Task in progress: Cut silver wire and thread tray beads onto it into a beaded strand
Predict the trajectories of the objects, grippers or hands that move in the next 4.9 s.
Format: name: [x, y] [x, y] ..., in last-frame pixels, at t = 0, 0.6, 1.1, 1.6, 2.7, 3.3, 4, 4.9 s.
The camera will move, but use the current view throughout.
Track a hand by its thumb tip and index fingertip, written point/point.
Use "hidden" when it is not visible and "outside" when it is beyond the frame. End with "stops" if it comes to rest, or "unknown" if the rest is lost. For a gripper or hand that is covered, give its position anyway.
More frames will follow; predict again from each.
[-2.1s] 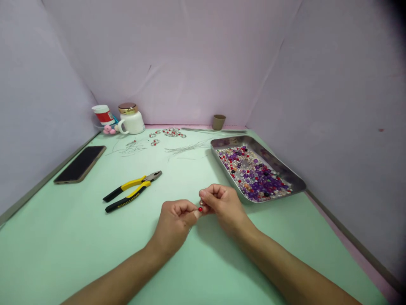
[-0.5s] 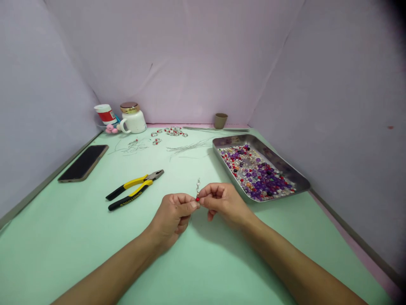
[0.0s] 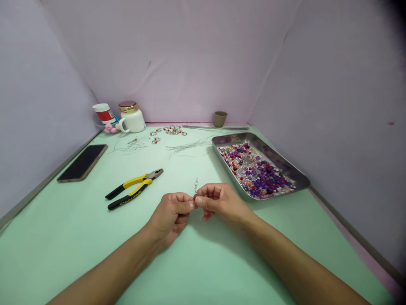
left hand: [197, 205]/[188, 209] [199, 204]/[190, 209] [199, 202]/[194, 209] [196, 204]/[194, 211] [196, 198]/[196, 189] [211, 213]/[199, 223] [187, 200]/[189, 210] [192, 206]/[195, 210]
right hand: [193, 200]/[197, 201] [194, 197]/[201, 203] [196, 198]/[203, 205] [195, 201]/[201, 206] [196, 201]/[205, 208] [199, 193]/[198, 209] [195, 202]/[201, 210] [192, 201]/[199, 206]

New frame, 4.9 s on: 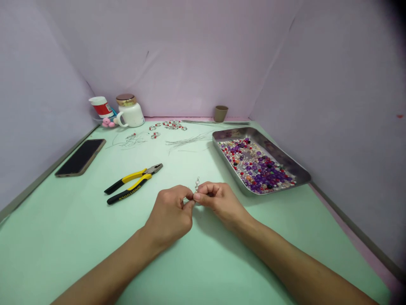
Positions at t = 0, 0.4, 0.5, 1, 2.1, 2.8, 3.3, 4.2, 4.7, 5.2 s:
silver wire strand with red and white beads: [196, 189] [195, 188] [195, 187] [194, 189] [202, 180] [193, 190] [187, 180] [196, 196] [199, 199] [192, 190]
left hand: [192, 201]/[195, 204] [192, 198]/[194, 208] [192, 198]/[192, 206] [193, 197]/[191, 202] [186, 192]/[187, 199] [193, 196]/[190, 201] [189, 185]/[182, 189] [182, 205]/[191, 200] [190, 203]/[195, 198] [191, 191]/[191, 195]
right hand: [192, 196]/[199, 201] [192, 195]/[197, 198] [191, 195]/[197, 196] [191, 199]/[190, 194] [199, 186]/[204, 189] [195, 197]/[198, 200] [193, 220]/[198, 220] [199, 187]/[198, 189] [199, 198]/[199, 202] [192, 192]/[195, 194]

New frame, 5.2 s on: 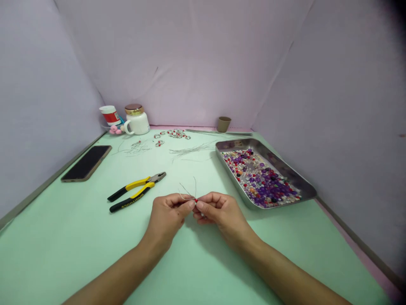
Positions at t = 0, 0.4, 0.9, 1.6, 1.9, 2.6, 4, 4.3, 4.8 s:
silver wire strand with red and white beads: [195, 201] [195, 204] [196, 206] [196, 206] [195, 208] [193, 200] [194, 206] [194, 203] [194, 210]
left hand: [194, 202]/[194, 206] [194, 206]/[196, 212] [196, 208]/[198, 215] [195, 207]/[197, 210] [195, 203]/[192, 211] [190, 195]/[190, 202] [192, 210]/[193, 217] [192, 206]/[191, 215] [194, 216]/[194, 227]

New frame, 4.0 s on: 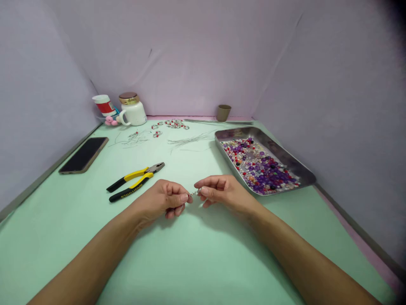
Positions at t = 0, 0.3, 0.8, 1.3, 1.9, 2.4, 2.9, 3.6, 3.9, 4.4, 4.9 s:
left hand: [191, 198]/[191, 204] [190, 193]/[189, 202] [192, 203]/[193, 214] [181, 209]/[185, 216] [193, 199]/[187, 216] [197, 199]/[194, 215] [199, 203]/[199, 209] [195, 196]/[193, 201] [195, 196]/[193, 201] [195, 196]/[192, 201] [200, 206]/[197, 212]
right hand: [200, 190]/[195, 188] [198, 186]/[194, 190] [198, 192]/[198, 199] [199, 194]/[202, 202] [202, 180]/[202, 188] [200, 183]/[200, 191] [199, 188]/[206, 197] [190, 204]/[197, 199] [191, 205]/[197, 207] [198, 206]/[194, 207] [204, 191]/[195, 187]

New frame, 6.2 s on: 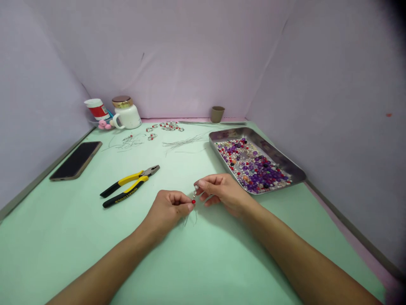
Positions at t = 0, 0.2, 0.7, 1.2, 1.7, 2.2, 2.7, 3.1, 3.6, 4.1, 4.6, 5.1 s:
silver wire strand with red and white beads: [194, 199] [197, 204] [189, 191] [188, 190] [185, 186] [183, 185] [194, 201] [195, 196] [194, 194] stops
left hand: [195, 206]/[193, 211] [196, 211]/[193, 217] [191, 198]/[189, 202] [191, 195]/[185, 198] [189, 193]/[184, 197] [187, 194]/[182, 197] [194, 208]/[189, 209] [197, 207]/[192, 208] [197, 199]/[190, 204] [199, 195]/[193, 202] stops
right hand: [198, 182]/[197, 186] [195, 187]/[199, 193] [187, 204]/[193, 200] [196, 215]/[201, 212] [203, 218]/[206, 219] [204, 220]/[206, 221] [196, 185]/[195, 191] [201, 177]/[198, 184] [263, 140]/[255, 142] [257, 170]/[253, 170] [250, 163]/[245, 162] [258, 163]/[252, 160]

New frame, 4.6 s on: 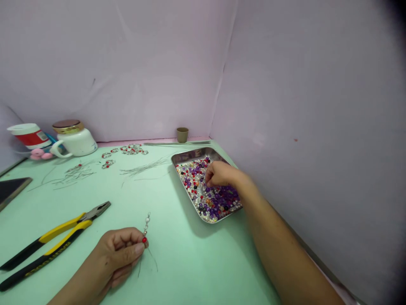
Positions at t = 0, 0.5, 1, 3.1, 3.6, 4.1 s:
right hand: [211, 186]/[207, 185] [219, 184]/[213, 182] [211, 183]/[204, 181] [213, 176]/[201, 174] [220, 174]/[213, 175] [205, 182]/[204, 182]

